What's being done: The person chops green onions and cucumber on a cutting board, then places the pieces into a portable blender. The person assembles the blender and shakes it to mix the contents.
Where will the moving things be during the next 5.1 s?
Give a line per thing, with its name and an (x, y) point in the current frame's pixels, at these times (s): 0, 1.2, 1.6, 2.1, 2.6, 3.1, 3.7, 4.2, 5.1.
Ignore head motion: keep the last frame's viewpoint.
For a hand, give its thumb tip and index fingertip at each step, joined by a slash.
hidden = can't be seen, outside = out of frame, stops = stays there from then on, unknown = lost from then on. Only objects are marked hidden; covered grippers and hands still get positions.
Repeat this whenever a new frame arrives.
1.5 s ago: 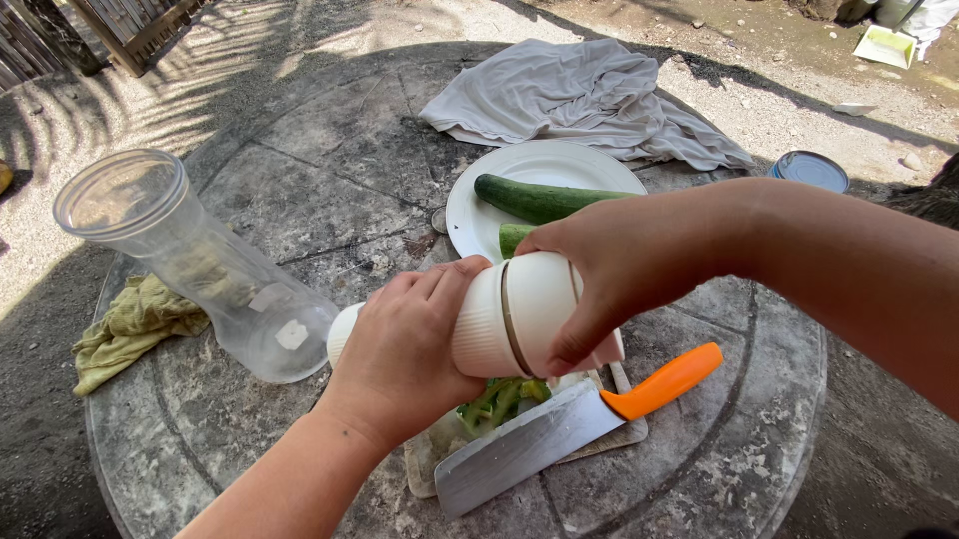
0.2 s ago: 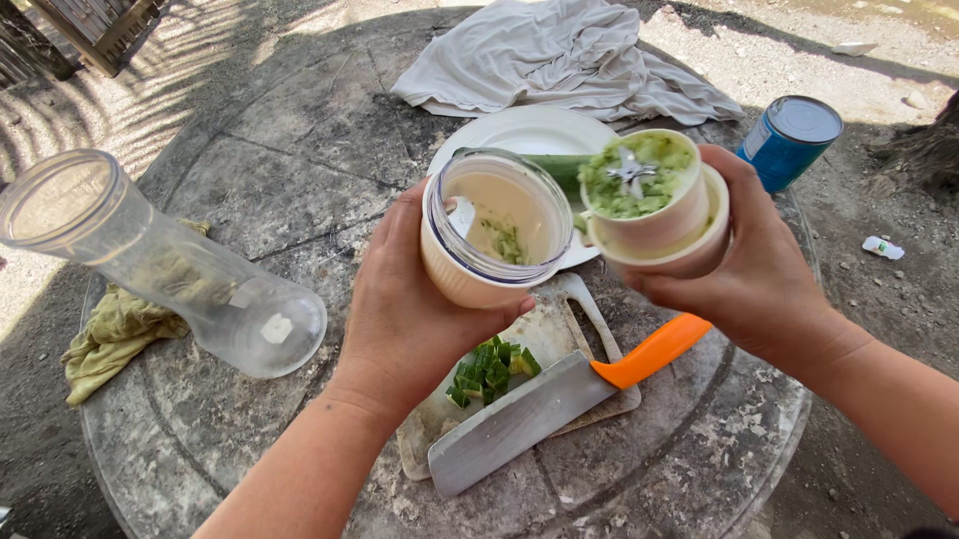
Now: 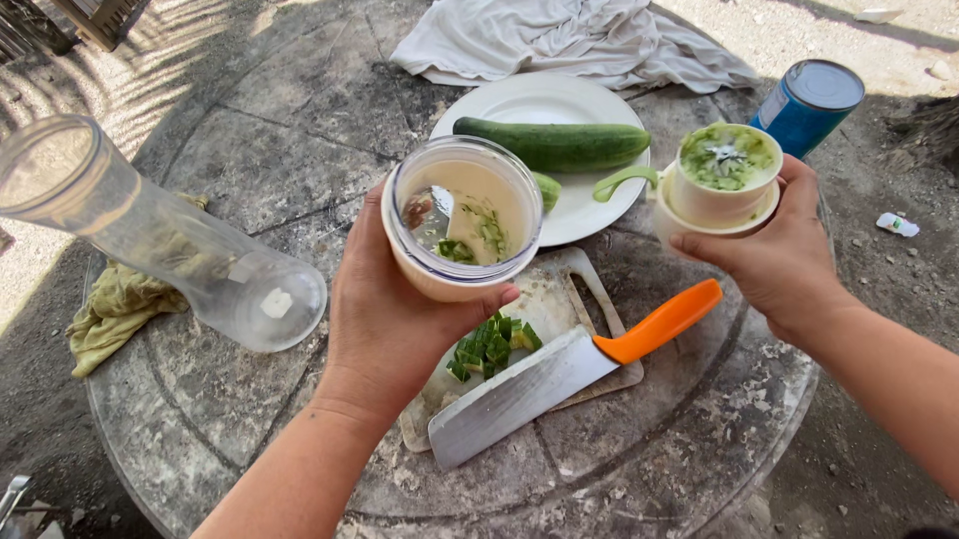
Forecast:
white blender cup with clear rim: (462, 222) (279, 307) (260, 322) stops
blender blade lid with green loop: (719, 187) (680, 224) stops
pile of chopped green pieces: (491, 346) (491, 346) (491, 346) (491, 346) (489, 332) (493, 321) (534, 296) (360, 226) (245, 343)
left hand: (522, 296)/(427, 177) (360, 340)/(250, 297) (352, 374)/(241, 340) (459, 368)/(435, 295) (475, 370)/(458, 313) (488, 356)/(465, 309) (520, 334)/(501, 286) (354, 289)/(313, 235) (219, 312)/(218, 243)
right hand: (675, 241)/(752, 159) (451, 390)/(448, 285) (459, 373)/(448, 287) (512, 344)/(478, 286) (505, 344)/(476, 302) (502, 341)/(491, 310) (538, 323)/(535, 287) (369, 271)/(362, 217) (256, 294)/(221, 256)

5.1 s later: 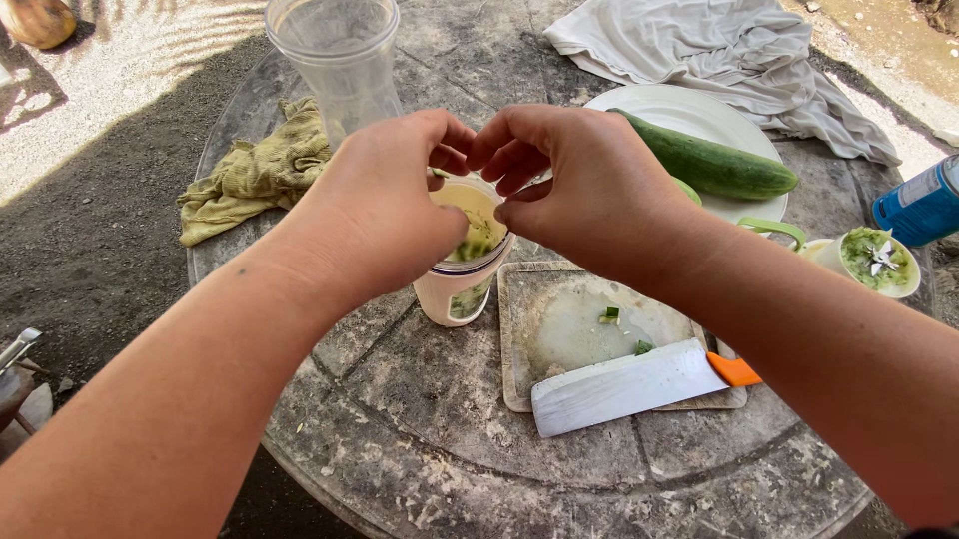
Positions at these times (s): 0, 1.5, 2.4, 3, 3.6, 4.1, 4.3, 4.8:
knife with orange handle: (659, 377) (659, 377) (684, 378) (811, 355) (696, 188) (776, 215) (803, 241) (793, 233)
small green vegetable bit: (610, 314) (498, 175) hidden hidden hidden hidden hidden hidden
left hand: (454, 212)/(467, 148) (565, 355)/(574, 341) (660, 357)/(651, 344) (630, 326)/(623, 318) (499, 217)/(493, 206) (679, 238)/(683, 210) (664, 213)/(681, 167) (674, 223)/(669, 173)
right hand: (503, 206)/(481, 161) (517, 188)/(512, 159) (798, 403)/(766, 367) (877, 428)/(894, 411) (700, 311)/(692, 279) (769, 318)/(762, 307) (812, 351)/(811, 343) (798, 323)/(790, 319)

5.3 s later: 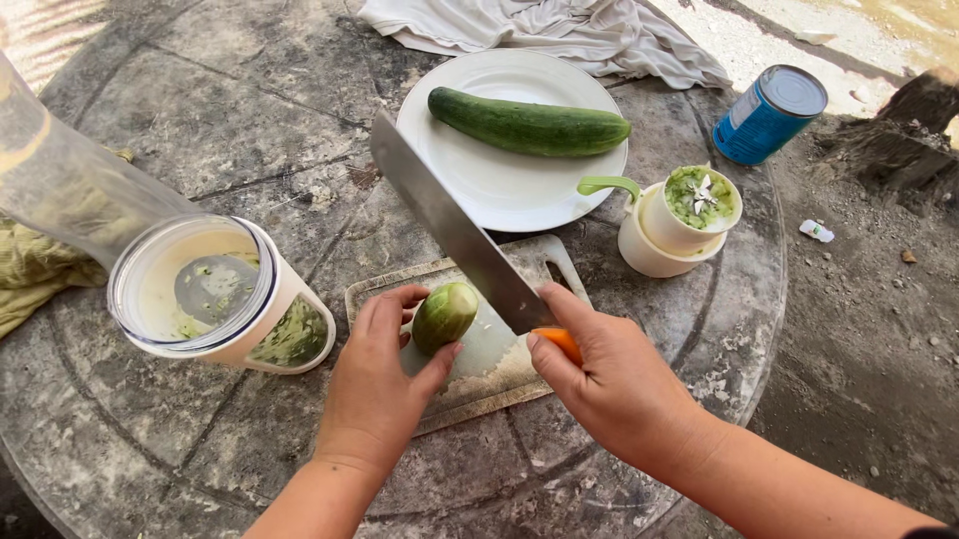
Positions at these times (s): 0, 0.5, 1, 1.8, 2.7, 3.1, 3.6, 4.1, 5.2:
knife with orange handle: (479, 258) (489, 285) (461, 301) (484, 356) (473, 319) (465, 327) (433, 325) (423, 320) (537, 278)
short cucumber piece: (445, 316) (447, 319) (439, 322) (464, 320) (446, 346) (441, 348) (433, 351) (428, 353) (518, 340)
lengthwise cucumber half: hidden hidden hidden (471, 266) (503, 268) stops
left hand: (456, 346)/(425, 290) (467, 327)/(450, 290) (458, 330)/(446, 290) (464, 352)/(474, 290) (430, 363)/(426, 327) (428, 363)/(420, 330) (416, 363)/(414, 325) (420, 361)/(417, 327) (515, 363)/(512, 318)
right hand: (536, 344)/(532, 295) (538, 368)/(542, 351) (512, 368)/(525, 352) (495, 387)/(476, 378) (532, 360)/(552, 354) (517, 368)/(535, 365) (496, 369)/(503, 356) (477, 365)/(493, 357) (567, 340)/(593, 358)

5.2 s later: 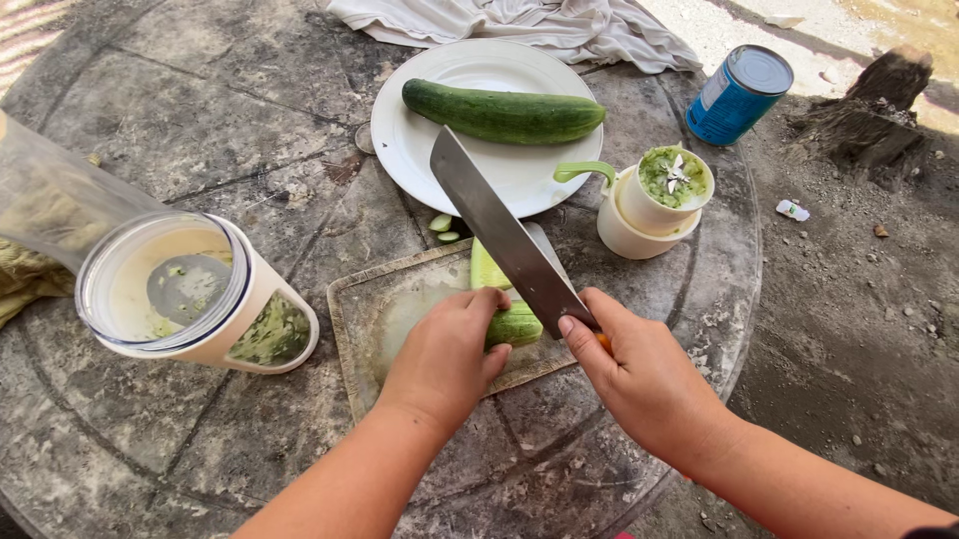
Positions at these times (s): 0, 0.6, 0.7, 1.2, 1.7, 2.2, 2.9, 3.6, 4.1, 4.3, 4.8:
knife with orange handle: (524, 262) (467, 315) (469, 319) (472, 306) (463, 302) (432, 310) (415, 308) (405, 302) (494, 259) (511, 269) (494, 294)
short cucumber piece: (509, 325) (400, 342) (409, 340) (412, 331) (419, 327) (409, 323) (416, 326) (416, 323) (424, 310) (427, 315) (420, 316)
left hand: (508, 349)/(503, 304) (384, 367)/(383, 330) (390, 360)/(394, 323) (412, 357)/(404, 311) (417, 347)/(423, 303) (400, 350)/(400, 323) (394, 339)/(400, 312) (401, 339)/(404, 313) (418, 341)/(426, 261) (417, 340)/(431, 283) (426, 337)/(413, 292)
right hand: (558, 321)/(584, 338) (515, 358)/(536, 360) (512, 356)/(530, 358) (512, 352)/(531, 354) (509, 351)/(520, 347) (498, 345)/(502, 331) (486, 343)/(485, 323) (464, 352)/(472, 335) (538, 315)/(553, 320) (555, 327)/(568, 331) (534, 343)/(541, 343)

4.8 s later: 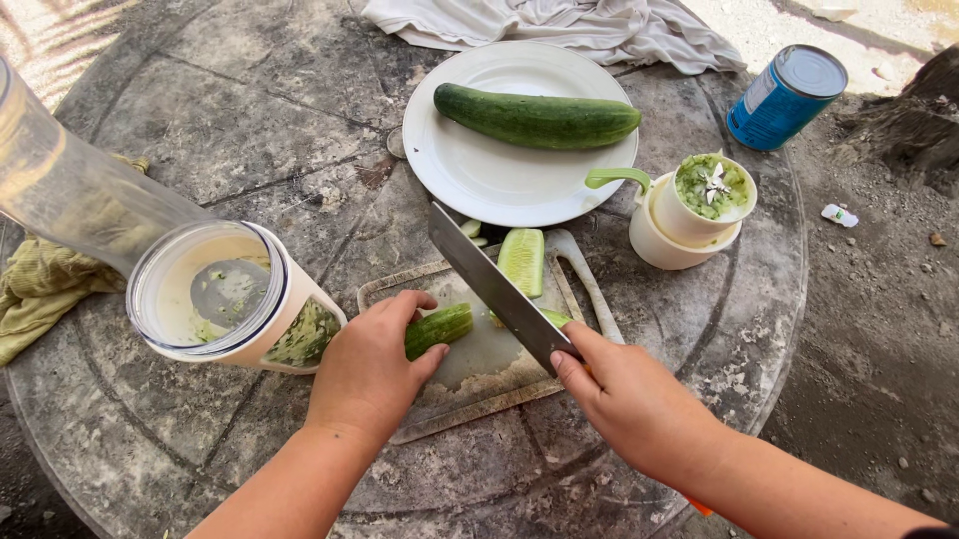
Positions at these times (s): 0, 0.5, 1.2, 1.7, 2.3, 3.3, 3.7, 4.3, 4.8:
knife with orange handle: (512, 307) (468, 324) (466, 322) (452, 322) (458, 324) (448, 325) (433, 324) stops
short cucumber piece: (437, 328) (429, 334) (422, 338) (418, 337) (419, 337) (417, 342) (418, 345) (416, 338) (412, 347)
left hand: (443, 349)/(431, 303) (434, 351)/(430, 309) (428, 351)/(412, 323) (428, 348)/(412, 327) (430, 348)/(410, 328) (426, 355)/(419, 322) (427, 354)/(416, 328) (427, 351)/(411, 325) (426, 358)/(417, 330)
right hand: (552, 359)/(560, 358) (522, 384)/(535, 380) (508, 377)/(518, 371) (488, 375)/(502, 371) (498, 375)/(508, 370) (489, 375)/(503, 380) stops

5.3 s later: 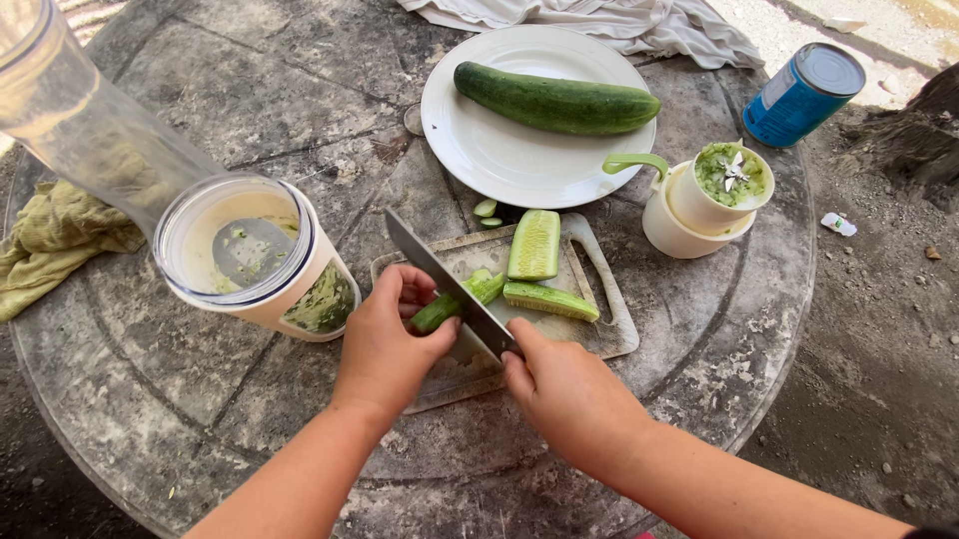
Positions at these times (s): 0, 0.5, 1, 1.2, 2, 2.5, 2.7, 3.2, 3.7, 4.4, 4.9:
knife with orange handle: (468, 304) (471, 292) (461, 308) (458, 310) (456, 310) (447, 312) (446, 317) (518, 276) (575, 269) (581, 234) (569, 125)
short cucumber piece: (439, 311) (437, 305) (440, 308) (440, 309) (442, 307) (454, 299) (459, 294) (456, 293) (475, 289) (484, 282) (308, 152)
left hand: (454, 319)/(431, 295) (436, 322)/(411, 296) (441, 325)/(428, 299) (446, 326)/(434, 303) (429, 327)/(409, 309) (431, 323)/(418, 311) (440, 334)/(426, 325) (464, 296)/(427, 254) (509, 304)/(491, 267) (515, 270)/(487, 260) (352, 118)/(303, 123)
right hand: (505, 357)/(518, 351) (512, 350)/(524, 346) (510, 370)/(520, 363) (499, 365)/(513, 361) (503, 369)/(513, 359) (495, 373)/(510, 369) (488, 371)/(503, 369) (547, 342)/(543, 331) (604, 346)/(598, 327) (601, 325)/(592, 302) (568, 207)/(550, 205)

